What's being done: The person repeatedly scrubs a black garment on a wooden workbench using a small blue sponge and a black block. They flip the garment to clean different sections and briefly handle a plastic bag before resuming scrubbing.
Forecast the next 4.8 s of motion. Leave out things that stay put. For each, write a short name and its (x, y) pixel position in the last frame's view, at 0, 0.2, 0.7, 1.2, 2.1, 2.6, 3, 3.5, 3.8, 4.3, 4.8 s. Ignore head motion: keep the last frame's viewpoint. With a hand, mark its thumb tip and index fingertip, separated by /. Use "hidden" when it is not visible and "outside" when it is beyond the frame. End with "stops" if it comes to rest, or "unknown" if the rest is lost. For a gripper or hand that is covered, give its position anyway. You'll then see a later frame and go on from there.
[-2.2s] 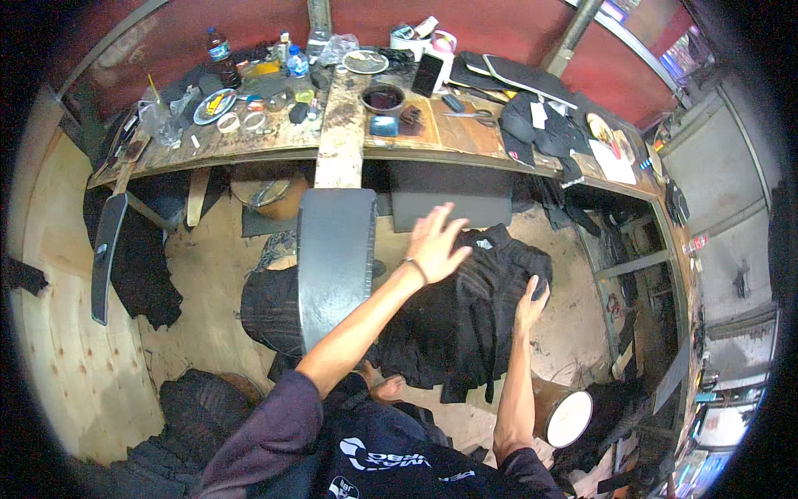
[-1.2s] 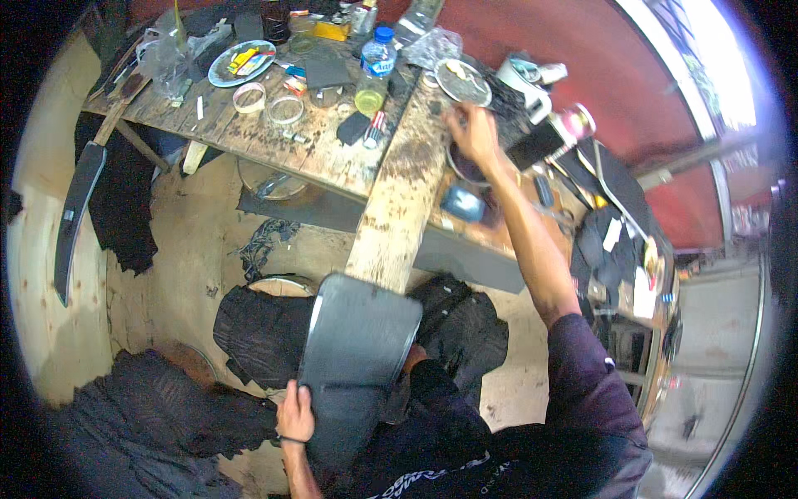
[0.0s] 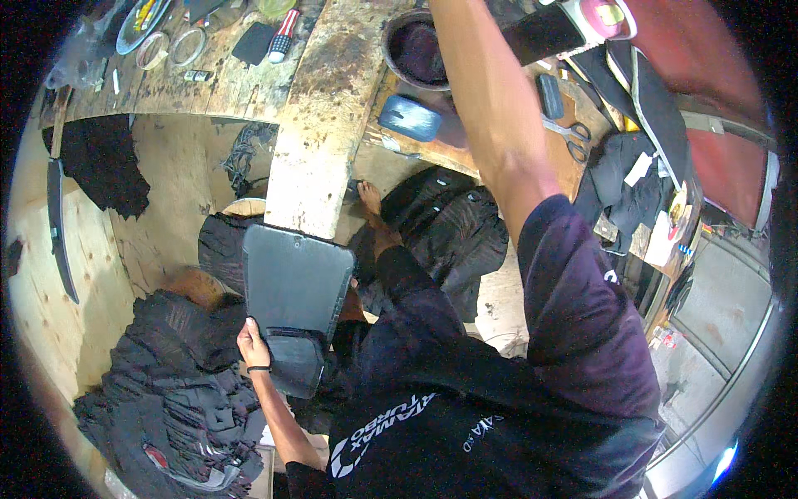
clear plastic bag: outside outside (263, 215) (285, 181) (303, 125) (307, 116) (315, 136) (288, 146) (323, 149) (316, 130) (312, 139)
dark round bowl: (418, 52) (418, 52) (418, 52) (418, 52) (418, 52) (411, 160) (354, 163) (316, 135) (308, 155) (303, 139) (303, 139)
small blue sponge: (410, 119) (410, 119) (410, 119) (410, 119) (410, 119) (410, 119) (410, 119) (410, 119) (410, 119) (416, 124) (436, 53)
small brown stained sponge: (472, 98) (472, 98) (472, 98) (472, 98) (472, 98) (472, 98) (472, 98) (472, 98) (472, 98) (472, 98) (435, 129)
left hand: (247, 319)/(255, 318) (192, 313)/(197, 296) (235, 202)/(248, 177) (277, 198)/(255, 189) (259, 142)/(252, 148) (296, 138)/(284, 143) (308, 181)/(304, 177) (297, 193)/(254, 178) (269, 143)/(262, 129) (325, 180)/(302, 198) (307, 193)/(301, 189)

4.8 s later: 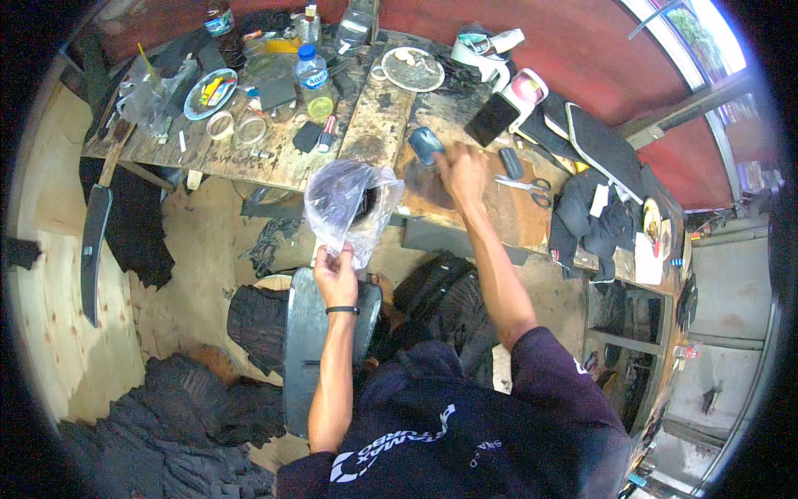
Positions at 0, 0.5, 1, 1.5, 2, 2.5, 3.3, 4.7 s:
clear plastic bag: (349, 206) (347, 204) (335, 205) (335, 215) (347, 206) (343, 209) (340, 206) (363, 214)
dark round bowl: (344, 200) (344, 200) (344, 200) (344, 200) (344, 200) (344, 200) (344, 200) (366, 211)
small brown stained sponge: (430, 194) (400, 220) hidden hidden hidden hidden hidden hidden
left hand: (345, 245)/(339, 244) (344, 243)/(337, 243) (335, 250)/(330, 252) (327, 259)/(308, 245) (346, 224)/(346, 218) (377, 208)/(374, 192) (374, 227)/(374, 201) (374, 262)/(352, 238)
right hand: (439, 160)/(455, 151) (415, 234)/(417, 230) (337, 239)/(333, 236) (368, 224)/(375, 205) (415, 225)/(411, 211) (390, 189)/(384, 175) (389, 195)/(365, 175) (390, 226)/(407, 201)

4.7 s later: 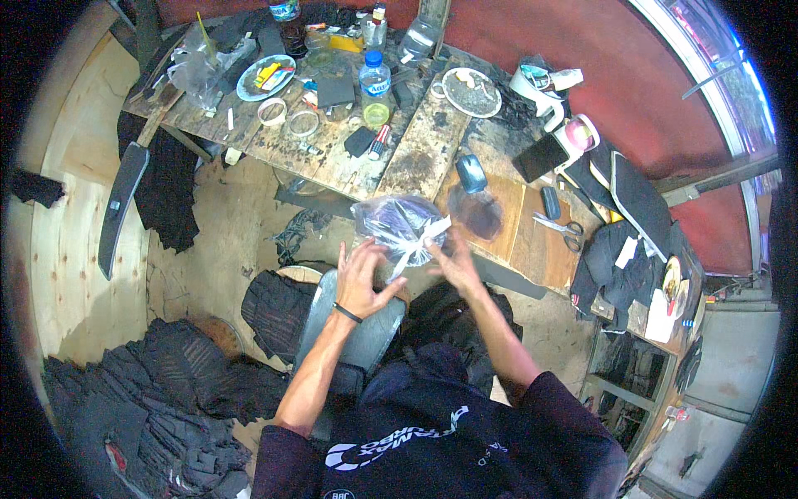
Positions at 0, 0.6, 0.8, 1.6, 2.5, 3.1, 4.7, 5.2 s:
clear plastic bag: (401, 228) (441, 222) (467, 174) outside (354, 59) (338, 80) hidden hidden
dark round bowl: (405, 226) (439, 222) (460, 179) outside (354, 65) (337, 84) hidden hidden
black trousers with printed lettering: (276, 313) (276, 313) (276, 313) (276, 313) (276, 313) (276, 313) (301, 322) (298, 316)
left hand: (404, 277)/(387, 249) (439, 230)/(396, 196) (421, 209)/(384, 178) (390, 206)/(346, 204) (391, 207)/(349, 202) (391, 208)/(351, 204) (299, 357)/(291, 347) (333, 321)/(328, 307)
right hand: (426, 245)/(445, 222) (452, 244)/(465, 228) (489, 192)/(502, 177) outside (376, 60)/(403, 58) (357, 75)/(382, 74) (330, 382)/(331, 359) (339, 372)/(346, 358)

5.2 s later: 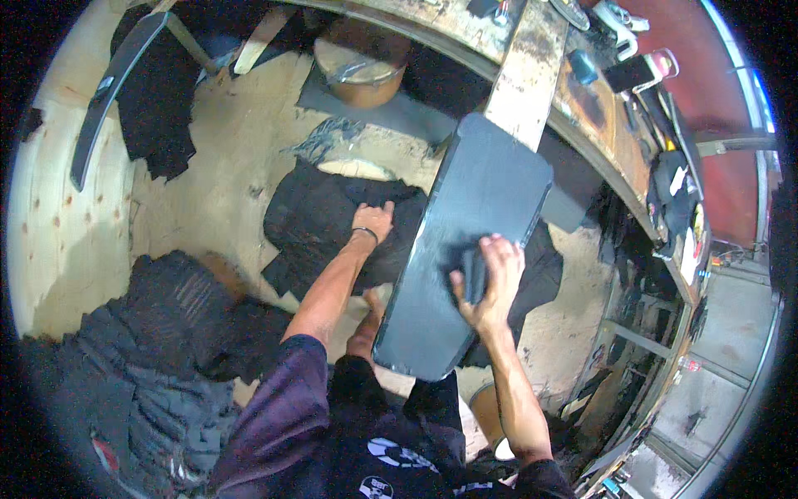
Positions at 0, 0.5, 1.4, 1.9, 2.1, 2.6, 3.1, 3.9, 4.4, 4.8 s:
black scrubbing block: (474, 274) (495, 260) (527, 236) (506, 280) (507, 278) (501, 273) (531, 244) (452, 226) (423, 335) (417, 343)
black trousers with printed lettering: (339, 227) (360, 355) (466, 214) (446, 220) (456, 220) (456, 224) (469, 219) (484, 195) (482, 204) (483, 197)
left hand: (391, 230)/(384, 211) (383, 410)/(372, 397) (542, 147)/(532, 114) (358, 347)/(360, 325) (339, 240)/(336, 226) (520, 203)/(500, 150) (513, 167)/(537, 145) (547, 139)/(528, 103) (556, 134)/(539, 96) (548, 131)/(531, 92)
right hand: (457, 271)/(487, 240) (417, 411)/(410, 383) (498, 228)/(530, 223) (497, 260)/(492, 256) (502, 263)/(506, 258) (490, 256)/(508, 255) (504, 227)/(536, 229) (461, 254)/(454, 207) (431, 311)/(404, 290) (426, 331)/(401, 301)

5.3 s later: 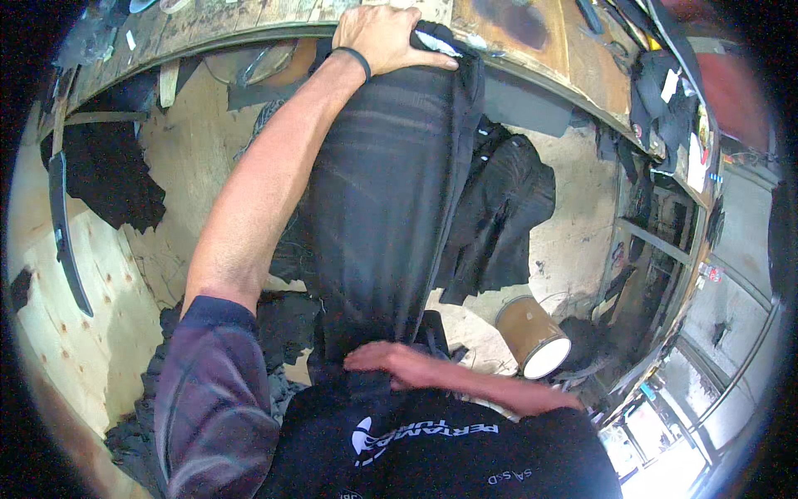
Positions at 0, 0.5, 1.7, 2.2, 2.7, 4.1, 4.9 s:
black scrubbing block: (369, 379) (376, 290) (376, 353) (364, 258) (370, 344) (413, 395) (416, 289)
black trousers with printed lettering: (384, 193) (388, 195) (386, 210) (392, 185) (388, 195) (376, 302) (367, 301)
left hand: (453, 63)/(408, 23) (456, 85)/(433, 35) (461, 74)/(434, 37) (462, 72)/(424, 33) (462, 71)/(428, 34) (459, 163)/(439, 127) (319, 243)/(287, 219)
right hand: (362, 346)/(339, 340) (399, 293)/(363, 264) (384, 360)/(360, 335) (372, 270)/(332, 246) (381, 317)/(341, 297) (402, 398)/(412, 383) (400, 296)/(439, 276)

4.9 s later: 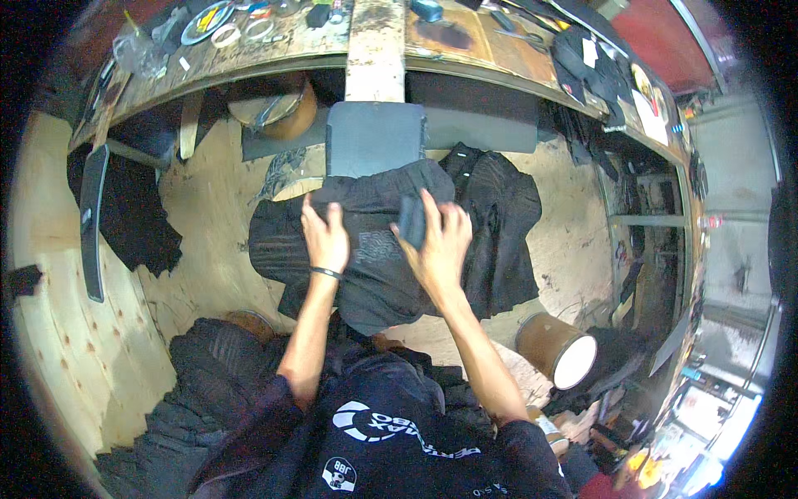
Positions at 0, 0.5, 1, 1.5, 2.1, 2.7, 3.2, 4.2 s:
black scrubbing block: (411, 221) (366, 105) (384, 151) (390, 95) (374, 261) (390, 240) (414, 230) (392, 270)
black trousers with printed lettering: (372, 247) (377, 206) (370, 218) (372, 190) (385, 174) (385, 169) (385, 173) (380, 184)
left hand: (330, 201)/(304, 189) (368, 281)/(342, 258) (301, 232)/(290, 221) (386, 131)/(322, 89) (383, 104)/(338, 95) (388, 118)/(331, 95) (382, 112)/(332, 103) (379, 105)/(326, 98)
right hand: (400, 237)/(426, 198) (366, 126)/(379, 86) (388, 173)/(391, 128) (389, 111)/(395, 78) (381, 268)/(355, 236) (395, 245)/(372, 218) (412, 235)/(383, 207) (387, 269)/(365, 237)

